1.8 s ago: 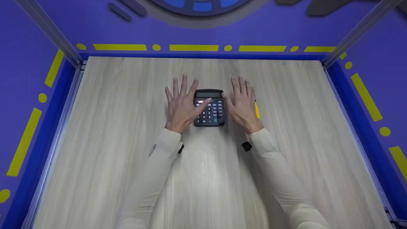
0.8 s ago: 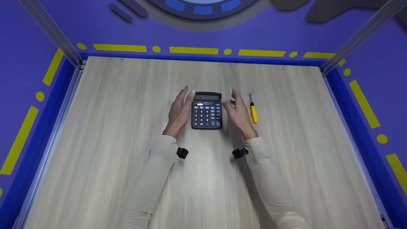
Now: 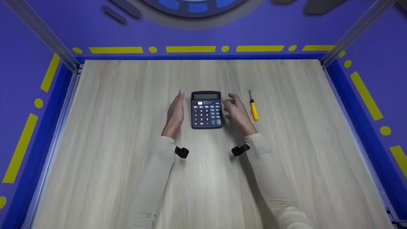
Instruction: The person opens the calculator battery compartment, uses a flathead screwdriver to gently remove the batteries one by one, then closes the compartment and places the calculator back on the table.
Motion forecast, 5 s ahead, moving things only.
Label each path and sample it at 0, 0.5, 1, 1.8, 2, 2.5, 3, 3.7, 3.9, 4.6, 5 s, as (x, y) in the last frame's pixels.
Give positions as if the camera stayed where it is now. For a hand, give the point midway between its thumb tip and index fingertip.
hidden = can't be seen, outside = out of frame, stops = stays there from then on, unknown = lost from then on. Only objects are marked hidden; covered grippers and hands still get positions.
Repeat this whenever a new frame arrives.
left hand: (183, 94) (185, 95) (193, 99) (194, 103) (193, 103) (192, 105) (192, 106) (192, 104) (192, 103) (193, 100) (194, 99)
right hand: (228, 99) (225, 101) (223, 104) (223, 106) (224, 106) (224, 105) (225, 105) (225, 103) (226, 101) (228, 99) (228, 99)

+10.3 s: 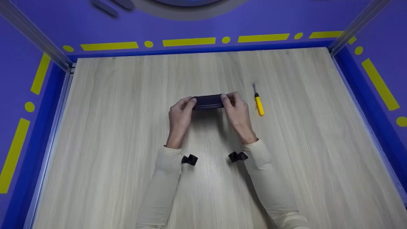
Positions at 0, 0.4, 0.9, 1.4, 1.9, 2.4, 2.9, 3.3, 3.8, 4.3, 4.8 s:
black calculator: (208, 102) (208, 105) (210, 108) (211, 111) stops
left hand: (196, 100) (196, 102) (190, 102) (188, 104) (190, 105) (195, 109) (196, 110) (197, 110) (198, 109) (201, 110) (203, 115)
right hand: (226, 99) (225, 99) (230, 100) (234, 100) (232, 104) (228, 108) (227, 108) (227, 108) (227, 108) (226, 107) (222, 109)

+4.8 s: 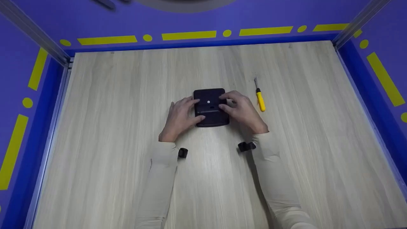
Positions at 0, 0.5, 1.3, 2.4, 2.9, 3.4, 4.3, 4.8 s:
right hand: (222, 105) (217, 110) stops

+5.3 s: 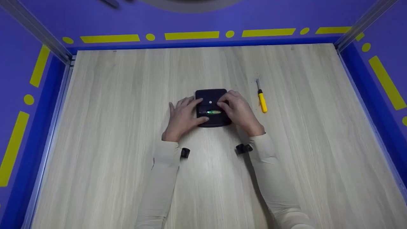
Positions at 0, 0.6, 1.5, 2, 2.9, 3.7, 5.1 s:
black battery cover: (218, 107) (226, 105) (238, 105) stops
right hand: (221, 106) (231, 102) (240, 104) (240, 105) (239, 105) (238, 104) (249, 96)

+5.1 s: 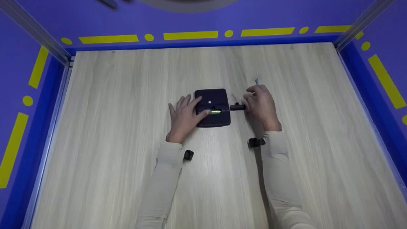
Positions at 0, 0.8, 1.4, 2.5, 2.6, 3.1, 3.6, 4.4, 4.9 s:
yellow-handled screwdriver: (258, 83) (271, 95) (269, 95) (271, 85) (271, 85) (267, 86) (262, 88) (241, 91) (233, 95)
right hand: (248, 96) (273, 99) (274, 103) (281, 84) (281, 83) (275, 81) (269, 81) (250, 84) (240, 89)

